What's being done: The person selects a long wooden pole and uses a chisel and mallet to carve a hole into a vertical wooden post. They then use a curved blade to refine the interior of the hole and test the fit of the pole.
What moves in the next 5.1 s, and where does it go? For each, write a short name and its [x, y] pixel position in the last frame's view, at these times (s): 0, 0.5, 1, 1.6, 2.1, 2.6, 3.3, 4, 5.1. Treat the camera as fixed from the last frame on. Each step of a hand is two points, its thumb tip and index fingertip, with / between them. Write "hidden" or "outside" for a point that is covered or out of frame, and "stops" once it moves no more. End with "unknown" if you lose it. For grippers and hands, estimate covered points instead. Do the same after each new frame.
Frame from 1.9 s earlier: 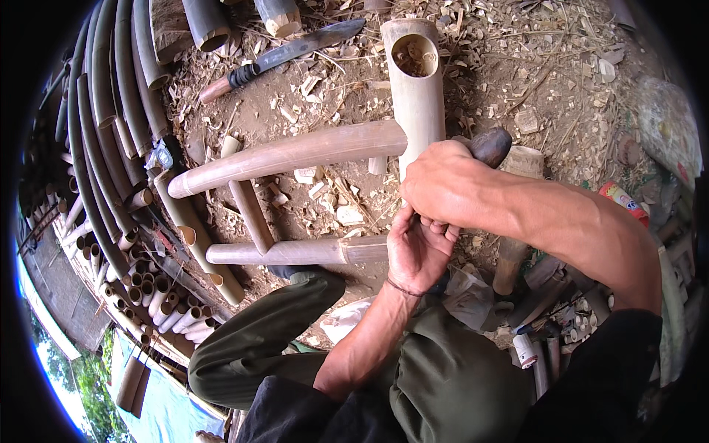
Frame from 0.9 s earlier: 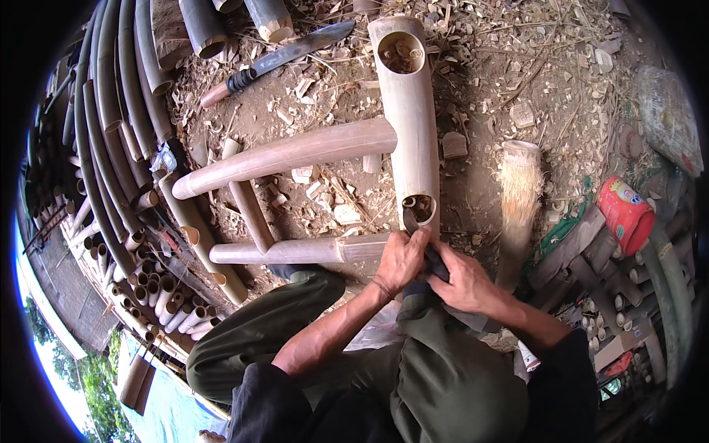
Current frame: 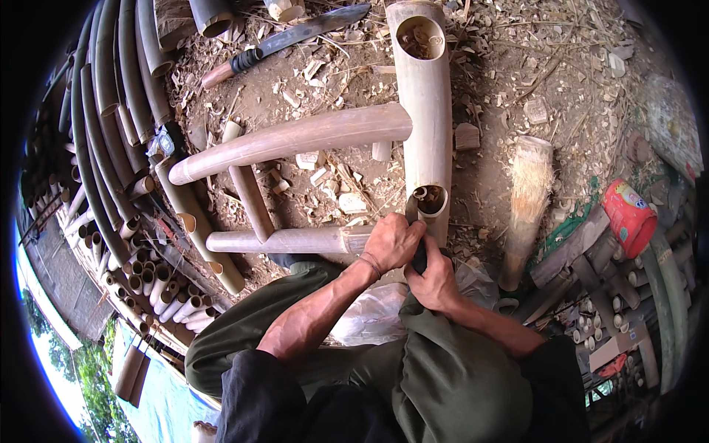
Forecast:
curved carving knife with dark handle: [418, 244] [441, 213] [466, 264] [382, 224] [381, 230] [380, 234] [398, 248] [396, 250] [487, 213]
left hand: [418, 234]/[415, 233] [434, 199]/[452, 214] [467, 306]/[470, 273] [364, 250]/[354, 227] [431, 212]/[420, 212] [357, 248]/[361, 229] [365, 254]/[367, 245] [355, 259]/[364, 246] [468, 206]/[487, 222]
right hand: [407, 264]/[418, 233] [466, 221]/[460, 210] [464, 261]/[475, 251] [401, 203]/[383, 217] [455, 200]/[428, 184] [399, 224]/[389, 229] [415, 232]/[401, 232] [412, 239]/[400, 237] [492, 223]/[491, 212]

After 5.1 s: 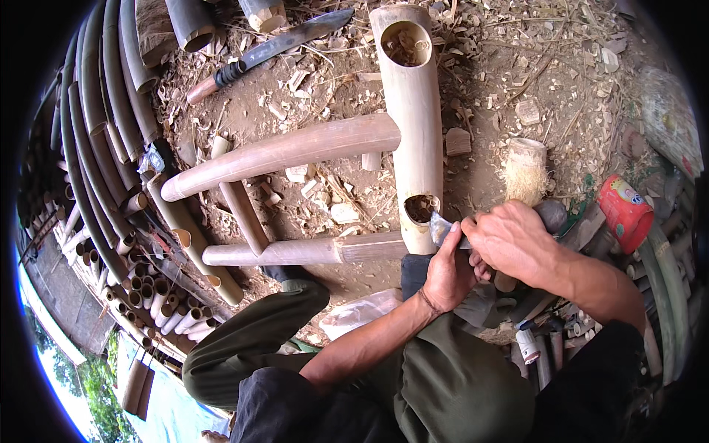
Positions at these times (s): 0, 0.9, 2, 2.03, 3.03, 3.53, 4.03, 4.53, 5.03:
curved carving knife with dark handle: [476, 230] [430, 251] [419, 249] [423, 252] [472, 224] [560, 144] [556, 152] stops
long dark bamboo pole with whittled end: [261, 13] [261, 13] [261, 13] [261, 13] [261, 13] hidden hidden [228, 357] outside
left hand: [456, 223]/[476, 239] [442, 238]/[438, 247] [412, 246]/[408, 244] [418, 250]/[414, 247] [366, 249]/[372, 261] [240, 3]/[209, 33] outside/[388, 432] outside/[435, 371] unknown
right hand: [482, 240]/[481, 229] [443, 276]/[440, 237] [406, 270]/[413, 246] [412, 271]/[418, 246] [497, 305]/[487, 285] [591, 193]/[615, 173] outside/[330, 413] [460, 432]/[485, 420] [444, 407]/[472, 392]

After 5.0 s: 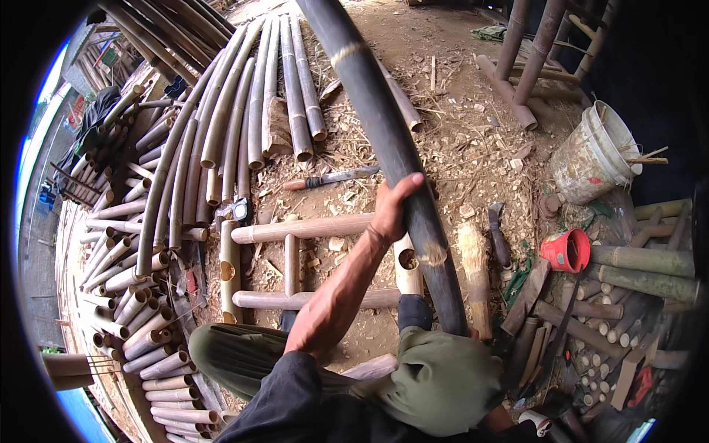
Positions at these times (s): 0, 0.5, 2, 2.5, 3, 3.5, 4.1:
curved carving knife with dark handle: [498, 237] [498, 237] [498, 237] [498, 237] [498, 237] [499, 228] [441, 282]
long dark bamboo pole with whittled end: [390, 144] [425, 124] [495, 132] [453, 126] [441, 120] [439, 163] [439, 163]
left hand: [415, 175]/[425, 178] [417, 186]/[402, 123] [531, 258]/[491, 147] [483, 184]/[471, 182] [453, 162]/[444, 157] [393, 254]/[389, 257] [421, 215]/[435, 217]
right hand: [444, 350]/[463, 328] [396, 282]/[398, 261] unknown

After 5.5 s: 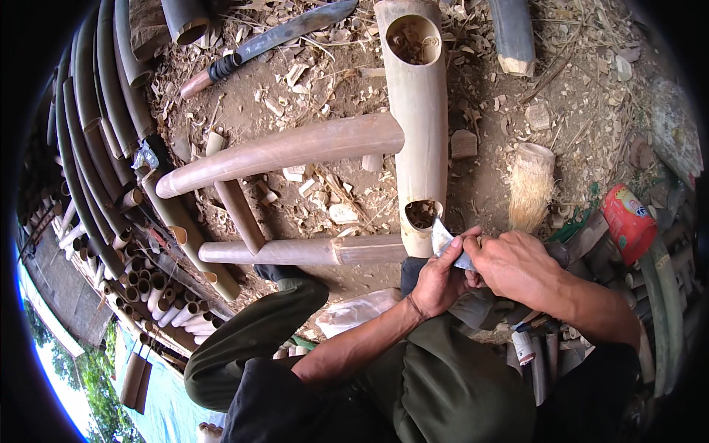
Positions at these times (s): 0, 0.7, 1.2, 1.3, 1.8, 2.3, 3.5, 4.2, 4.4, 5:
curved carving knife with dark handle: [468, 257] [456, 259] [450, 260] [456, 256] [423, 256] [413, 250] [445, 269] [388, 224] [441, 228] [372, 255]
left hand: [454, 235]/[478, 232] [447, 244]/[470, 241] [448, 248]/[471, 246] [451, 243]/[477, 241] [424, 255]/[423, 266] [413, 248]/[402, 257] [427, 352]/[424, 302] [376, 259]/[367, 247] [442, 250]/[427, 253] [344, 279]/[353, 255]
right hand: [481, 269]/[477, 243] [471, 281]/[468, 261] [471, 288]/[471, 262] [476, 282]/[476, 261] [416, 292]/[427, 267] [400, 288]/[411, 252] [440, 293]/[437, 295] [449, 229]/[424, 229] [458, 230]/[438, 219] [387, 251]/[380, 260]

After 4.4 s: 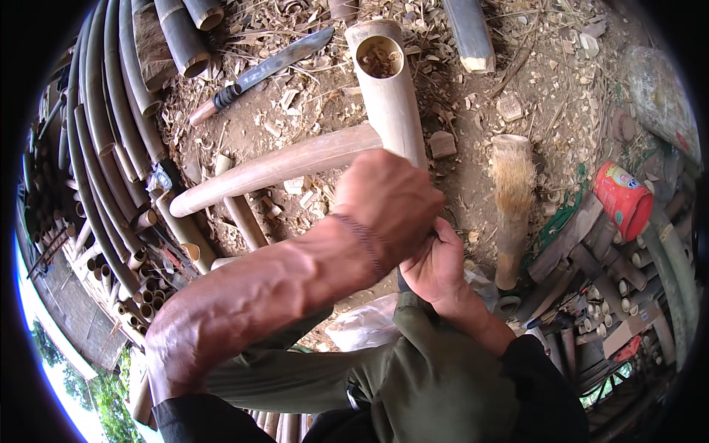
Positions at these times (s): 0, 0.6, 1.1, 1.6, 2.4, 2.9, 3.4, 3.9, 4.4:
curved carving knife with dark handle: [434, 228] [363, 249] [386, 260] [392, 263] [392, 256] [367, 246] [385, 255] [404, 260] [444, 269]
left hand: [407, 214]/[394, 216] [342, 266]/[350, 247] [359, 273]/[360, 260] [363, 283]/[366, 267] [386, 283]/[386, 270] [332, 256]/[338, 242] [350, 260]/[356, 252] [389, 291]/[390, 270] [447, 324]/[450, 273]
right hand: [433, 212]/[412, 201] [376, 236]/[371, 247] [393, 244]/[382, 251] [391, 257]/[389, 259] [391, 236]/[389, 241] [381, 237]/[366, 237] [398, 248]/[385, 245] [402, 249]/[401, 253] [427, 280]/[434, 255]

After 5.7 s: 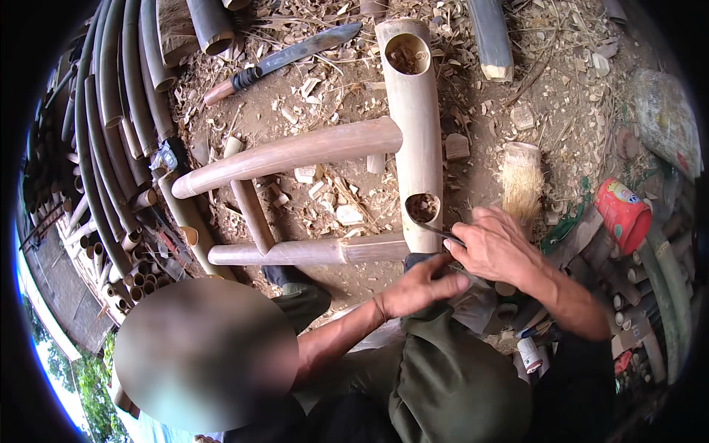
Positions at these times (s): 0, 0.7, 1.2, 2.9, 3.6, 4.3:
curved carving knife with dark handle: [454, 239] [372, 224] [419, 250] [471, 279] [483, 281] [504, 245]
left hand: [465, 290]/[453, 260] [338, 237]/[350, 221] [408, 287]/[401, 265] [450, 315]/[448, 275] [424, 284]/[397, 248] [435, 265]/[408, 234]
right hand: [454, 239]/[467, 238] [397, 218]/[381, 217] [415, 232]/[412, 236] [474, 307]/[488, 294] [464, 280]/[469, 273] [512, 222]/[508, 232]

